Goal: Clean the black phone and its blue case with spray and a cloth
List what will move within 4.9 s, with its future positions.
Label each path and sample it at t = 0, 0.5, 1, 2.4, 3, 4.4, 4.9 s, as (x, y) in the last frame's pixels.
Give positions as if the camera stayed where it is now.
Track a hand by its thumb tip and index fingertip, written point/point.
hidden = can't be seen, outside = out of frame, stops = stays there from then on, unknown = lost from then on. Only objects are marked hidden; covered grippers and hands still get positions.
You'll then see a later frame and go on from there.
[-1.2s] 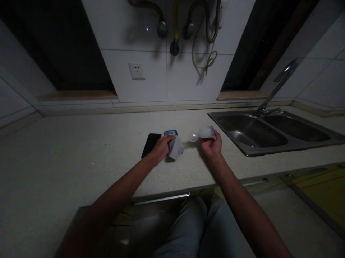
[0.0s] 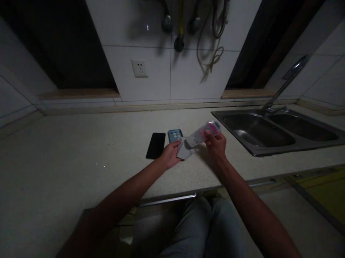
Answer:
translucent cleaner bottle with pink label: (203, 134) (202, 137) (209, 134) (207, 135) (220, 133) stops
small white cloth: (184, 150) (185, 151) (177, 144) (180, 147) (173, 144) (177, 144) (190, 135)
left hand: (181, 141)/(186, 139) (182, 141)/(187, 140) (180, 135)/(182, 141) (182, 133)/(189, 142) (170, 129)/(179, 134) (172, 129)/(178, 130) (174, 139)/(176, 136)
right hand: (205, 132)/(209, 127) (199, 136)/(205, 131) (216, 127)/(216, 126) (204, 136)/(209, 130) (216, 130)/(220, 129) (176, 142)/(179, 144) (190, 129)/(193, 133)

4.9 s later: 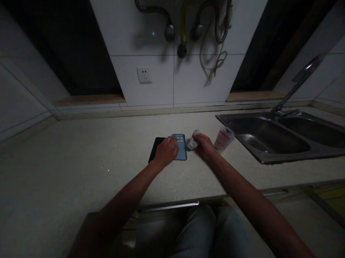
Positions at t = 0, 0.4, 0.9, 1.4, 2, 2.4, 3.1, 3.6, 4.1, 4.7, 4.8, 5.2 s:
small white cloth: (193, 141) (190, 143) (189, 145) (188, 142) (180, 140) (178, 145) (178, 144) (179, 143) (180, 141) (181, 163) (180, 162) (185, 150)
blue cartoon phone case: (180, 147) (181, 147) (183, 152) (181, 152) (191, 160) (188, 160) (182, 156) (186, 160) (188, 162) (177, 153) (177, 153) (184, 160)
left hand: (177, 145)/(179, 141) (175, 149)/(180, 139) (178, 149)/(175, 138) (177, 151)/(181, 143) (178, 137)/(188, 139) (174, 136)/(186, 138) (168, 133)/(182, 136) (172, 136)/(186, 139) (175, 136)/(188, 143) (162, 135)/(177, 137) (162, 135)/(177, 137) (173, 136)/(187, 141)
right hand: (193, 134)/(196, 138) (189, 138)/(192, 141) (187, 141)/(189, 143) (189, 139)/(189, 140) (183, 145)/(178, 144) (180, 156)/(175, 158) (181, 153)/(177, 150) (181, 151)/(174, 146) (183, 146)/(178, 141) (183, 161)/(180, 163) (184, 160)/(181, 161) (188, 143)/(186, 144)

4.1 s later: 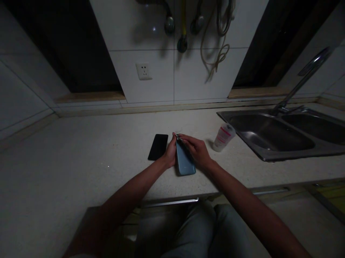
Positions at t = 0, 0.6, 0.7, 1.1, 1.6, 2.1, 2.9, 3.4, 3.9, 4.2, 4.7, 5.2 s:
small white cloth: (179, 138) (180, 159) (179, 159) (185, 146) (186, 141) (188, 134) (178, 140) (180, 159) (186, 143) (182, 154) (178, 154) (185, 164)
blue cartoon phone case: (185, 157) (175, 148) (175, 148) (183, 154) (186, 155) (185, 156) (186, 159) (179, 152) (181, 154) (179, 152) stops
left hand: (174, 133)/(187, 140) (161, 131)/(177, 134) (161, 131)/(177, 134) (172, 132)/(186, 138) (187, 139)/(189, 141) (188, 145)/(188, 142) (175, 134)/(188, 138) (167, 132)/(182, 135) (171, 133)/(186, 135) (166, 134)/(182, 135) stops
right hand: (183, 142)/(177, 138) (183, 157)/(179, 159) (183, 156)/(180, 158) (188, 140)/(185, 140) (194, 133)/(194, 133) (193, 134)/(193, 131) (185, 146)/(176, 142) (184, 155)/(177, 155) (187, 145)/(182, 143) (184, 153)/(180, 153) (179, 156)/(174, 153) (185, 161)/(182, 161)

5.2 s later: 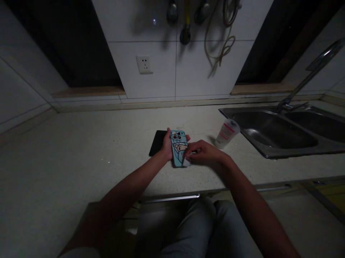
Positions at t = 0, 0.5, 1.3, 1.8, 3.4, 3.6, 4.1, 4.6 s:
small white cloth: (187, 161) (187, 166) (177, 153) (187, 140) (191, 141) (186, 145) hidden hidden
blue cartoon phone case: (180, 148) (180, 148) (182, 146) (191, 161) (184, 150) (184, 149) (191, 141) (190, 143)
left hand: (169, 129)/(185, 133) (168, 129)/(183, 133) (173, 129)/(182, 134) (186, 135)/(195, 137) (172, 130)/(177, 134) (171, 129)/(178, 132) (189, 133)/(194, 137) (171, 142)/(161, 133)
right hand: (187, 157)/(184, 157) (188, 165)/(185, 164) (178, 153)/(180, 153) (188, 134)/(191, 137) (189, 138)/(191, 137) (185, 143)/(185, 142) (193, 136)/(194, 133) (199, 140)/(200, 141)

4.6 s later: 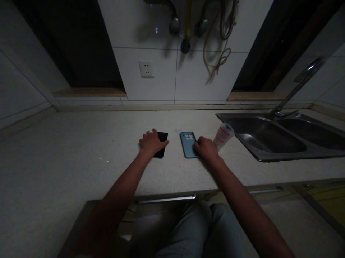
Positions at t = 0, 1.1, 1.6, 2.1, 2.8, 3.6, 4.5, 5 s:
small white cloth: hidden (192, 139) (196, 140) (195, 136) (175, 128) hidden (176, 155) (167, 144)
black phone with white back: (161, 144) (172, 140) (176, 145) (176, 144) (176, 144) (170, 138) stops
left hand: (169, 143)/(160, 135) (171, 131)/(178, 133) (173, 131)/(181, 134) (173, 131)/(182, 134) (171, 130)/(182, 132) (160, 128)/(176, 130) (163, 129)/(177, 129) (166, 129)/(179, 131)
right hand: (196, 143)/(197, 143) (190, 139)/(188, 141) (190, 138)/(189, 140) (188, 134)/(189, 138) (177, 130)/(175, 123) unknown

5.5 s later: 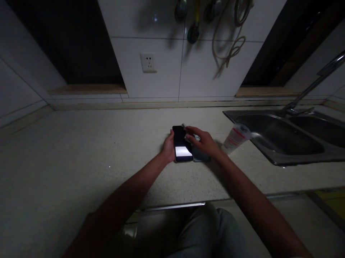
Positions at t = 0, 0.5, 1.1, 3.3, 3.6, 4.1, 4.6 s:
small white cloth: (186, 133) (174, 141) (183, 131) (183, 139) (186, 137) (190, 133) (186, 135)
black phone with white back: (182, 144) (179, 138) (184, 150) hidden (184, 153) (189, 154) (188, 155)
right hand: (187, 137)/(183, 129) (175, 156)/(170, 149) (179, 144)/(178, 129) (184, 141)/(186, 141) (184, 139)/(189, 138) (190, 131)/(187, 133) (187, 137)/(186, 136)

